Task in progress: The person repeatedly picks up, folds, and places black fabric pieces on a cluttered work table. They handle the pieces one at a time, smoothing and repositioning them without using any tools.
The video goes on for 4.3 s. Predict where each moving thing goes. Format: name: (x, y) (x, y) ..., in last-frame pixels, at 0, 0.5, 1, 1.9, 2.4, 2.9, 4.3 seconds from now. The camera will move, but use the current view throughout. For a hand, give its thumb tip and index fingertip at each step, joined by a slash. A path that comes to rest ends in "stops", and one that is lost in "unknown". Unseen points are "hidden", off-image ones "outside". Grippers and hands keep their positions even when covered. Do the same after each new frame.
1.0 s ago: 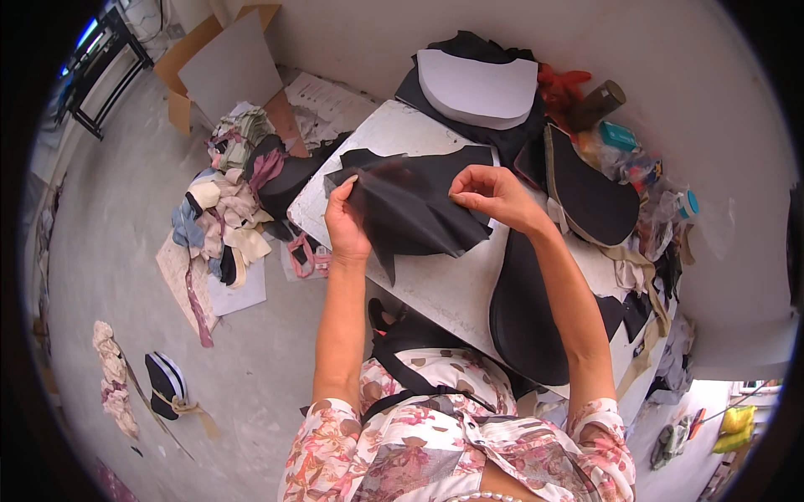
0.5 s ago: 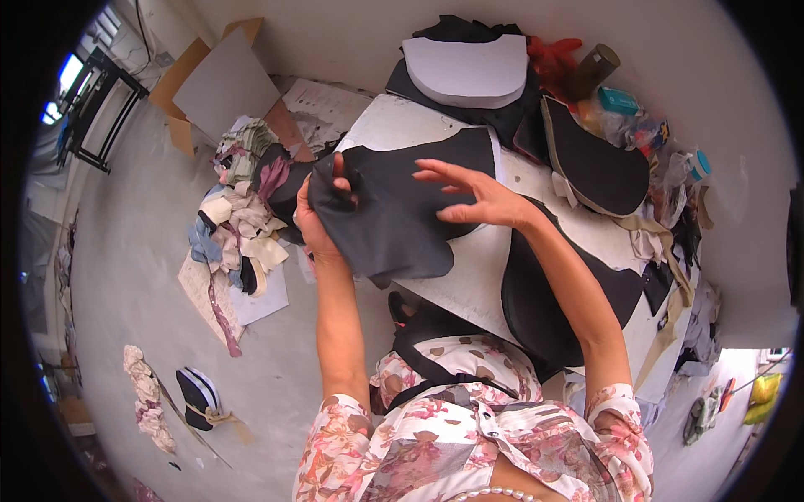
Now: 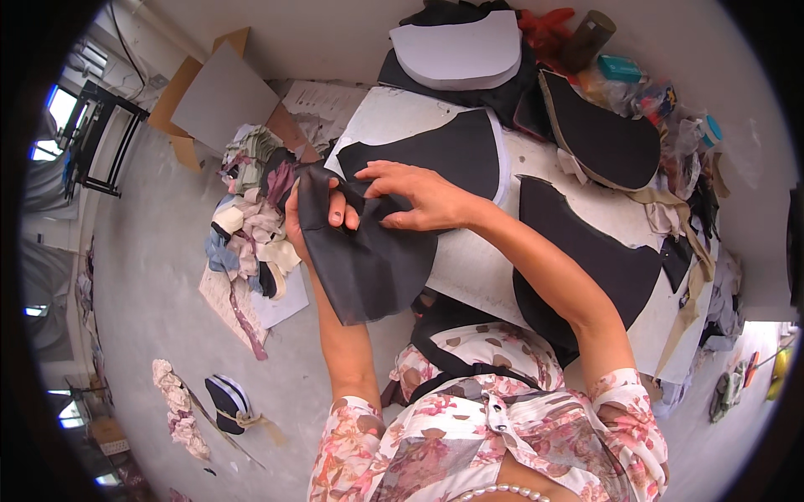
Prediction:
sheer black fabric piece: (367, 251) (367, 230) (367, 187) (481, 162) (522, 153) (546, 139) (548, 280)
left hand: (293, 190)/(325, 179) (278, 209)/(290, 193) (299, 174)/(324, 139) (405, 144)/(387, 108) (416, 143)/(405, 117) (412, 99)/(417, 87) (240, 165)/(242, 137)
right hand: (388, 222)/(367, 194) (433, 175)/(429, 168) (436, 160)/(413, 173) (588, 186)/(590, 153) (616, 171)/(620, 160) (658, 156)/(684, 160) (681, 318)/(684, 295)

